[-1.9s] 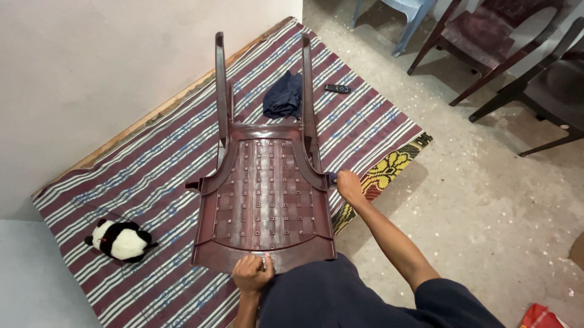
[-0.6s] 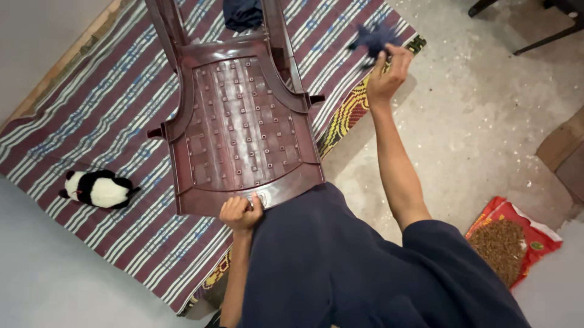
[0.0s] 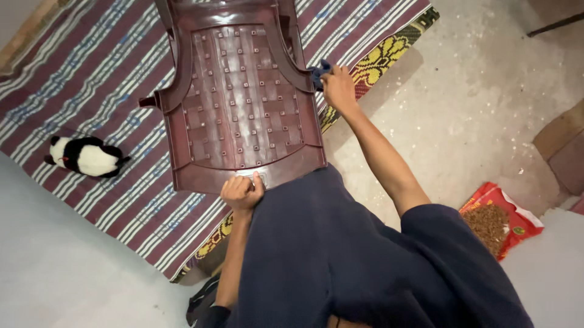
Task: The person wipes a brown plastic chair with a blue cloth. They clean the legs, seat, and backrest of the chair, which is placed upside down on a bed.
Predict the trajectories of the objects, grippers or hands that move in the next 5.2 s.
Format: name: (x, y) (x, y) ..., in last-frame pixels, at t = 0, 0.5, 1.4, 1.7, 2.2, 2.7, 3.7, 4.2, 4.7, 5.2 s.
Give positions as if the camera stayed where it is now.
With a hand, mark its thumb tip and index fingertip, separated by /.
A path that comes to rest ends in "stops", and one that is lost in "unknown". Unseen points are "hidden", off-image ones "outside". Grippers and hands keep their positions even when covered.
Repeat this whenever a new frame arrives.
brown plastic chair: (237, 82) (237, 80) (241, 90) (241, 95) (239, 105) (238, 110) (246, 116) (243, 106) (241, 109) (243, 103)
blue wiping cloth: (320, 74) (312, 60) (303, 76) (316, 94) (300, 166) (262, 172) (196, 169) (259, 157) (268, 147) (270, 144)
left hand: (255, 172)/(249, 191) (256, 174)/(250, 192) (257, 177)/(252, 195) (258, 176)/(253, 195) (257, 175)/(252, 193) (284, 190)/(259, 176) (206, 176)/(198, 173) (257, 167)/(258, 158) (271, 159)/(269, 148) (209, 167)/(187, 163)
right hand: (323, 82)/(323, 79) (337, 50)/(331, 46) (311, 96)/(300, 85) (315, 122)/(308, 109) (306, 153)/(299, 149) (284, 181)/(271, 173) (302, 176)/(303, 174) (305, 180)/(300, 177) (288, 174)/(291, 160) (284, 152)/(269, 143)

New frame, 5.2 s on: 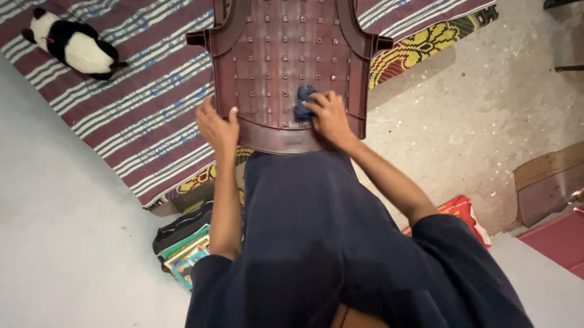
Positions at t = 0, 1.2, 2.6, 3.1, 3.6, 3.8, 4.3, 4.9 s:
brown plastic chair: (290, 49) (291, 51) (289, 54) (300, 55) (298, 58) (296, 57) (295, 54) (297, 50)
blue wiping cloth: (306, 103) (341, 80) (289, 52) (299, 86) (303, 92) (302, 90) stops
left hand: (235, 109)/(212, 98) (235, 116)/(223, 117) (235, 119)/(221, 122) (305, 103)/(302, 84) (296, 74)/(287, 48) (294, 74)/(286, 50) (287, 71)/(285, 49) (286, 75)/(286, 53)
right hand: (317, 115)/(306, 102) (343, 92)/(341, 82) (299, 69)/(292, 49) (303, 104)/(300, 89) (307, 103)/(301, 87) (307, 102)/(300, 86) stops

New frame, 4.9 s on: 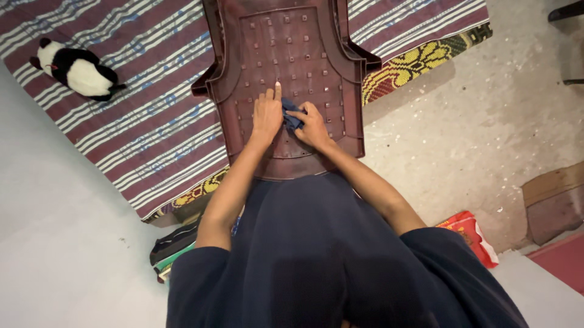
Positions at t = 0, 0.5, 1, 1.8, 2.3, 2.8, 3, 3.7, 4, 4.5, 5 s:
blue wiping cloth: (292, 115) (292, 114) (295, 115) (284, 78) (297, 97) (302, 117) (319, 61) (310, 120) (311, 121) (331, 34) (353, 91)
left hand: (277, 104)/(276, 83) (276, 105)/(276, 80) (276, 96)/(279, 74) (273, 110)/(278, 100) (275, 110)/(281, 91) (275, 111)/(281, 92) (276, 111)/(281, 93) (252, 133)/(235, 121) (233, 145)/(228, 149) (235, 144)/(232, 155) (237, 144)/(235, 157)
right hand: (295, 126)/(289, 112) (294, 124)/(289, 111) (296, 124)/(290, 111) (291, 91)/(280, 74) (307, 109)/(295, 94) (312, 128)/(301, 116) (326, 79)/(320, 62) (318, 132)/(312, 122) (318, 117)/(313, 112) (338, 48)/(336, 35) (360, 92)/(360, 94)

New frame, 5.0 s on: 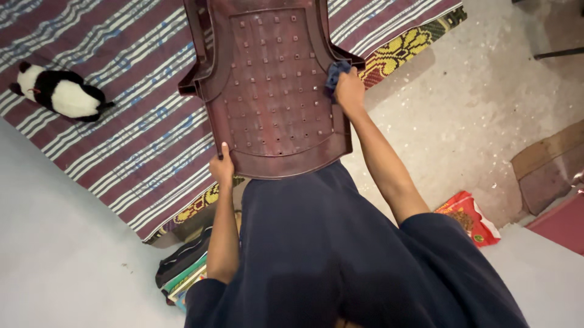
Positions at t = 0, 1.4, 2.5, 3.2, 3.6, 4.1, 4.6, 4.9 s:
brown plastic chair: (272, 77) (285, 88) stops
blue wiping cloth: (336, 79) hidden outside outside outside (295, 43) outside outside
right hand: (342, 79)/(342, 81) (322, 68)/(332, 63) (322, 69)/(332, 59) (322, 71)/(333, 64) (323, 70)/(333, 63) stops

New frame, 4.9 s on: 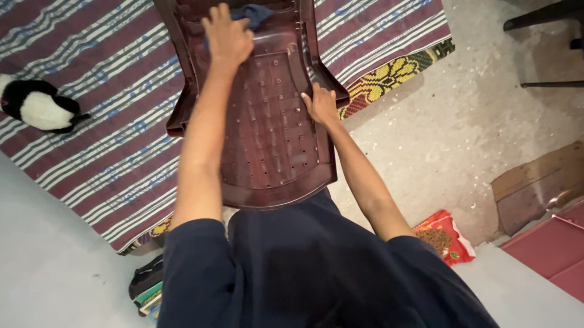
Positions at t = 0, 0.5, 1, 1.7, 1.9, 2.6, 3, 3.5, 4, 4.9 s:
brown plastic chair: (261, 111) (263, 110) (261, 111) (258, 109) (259, 112) (244, 122) (256, 104) (250, 93) (258, 78) (258, 61)
blue wiping cloth: (242, 20) (229, 26) (234, 19) (200, 74) (204, 131) (224, 128) (227, 125) (265, 145) (256, 81) (250, 48)
left hand: (248, 31)/(245, 20) (245, 38)/(238, 26) (249, 30)/(242, 23) (222, 82)/(199, 78) (225, 131)/(203, 125) (230, 140)/(213, 126) (211, 188)/(212, 189) (204, 178)/(218, 178) (241, 174)/(252, 178) (254, 166)/(262, 168)
right hand: (304, 94)/(314, 84) (303, 93)/(315, 85) (302, 94)/(313, 85) (301, 91)/(312, 83) (301, 91)/(312, 81) (278, 101)/(285, 83) (237, 151)/(224, 135) (266, 161)/(273, 152) (263, 68)/(256, 48) (244, 15)/outside

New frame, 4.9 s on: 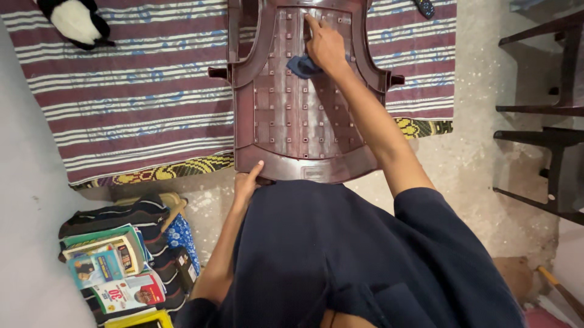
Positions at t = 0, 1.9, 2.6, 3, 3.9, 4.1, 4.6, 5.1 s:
blue wiping cloth: (305, 64) hidden (321, 49) (328, 6) (328, 34) (314, 60) (299, 50) (290, 94)

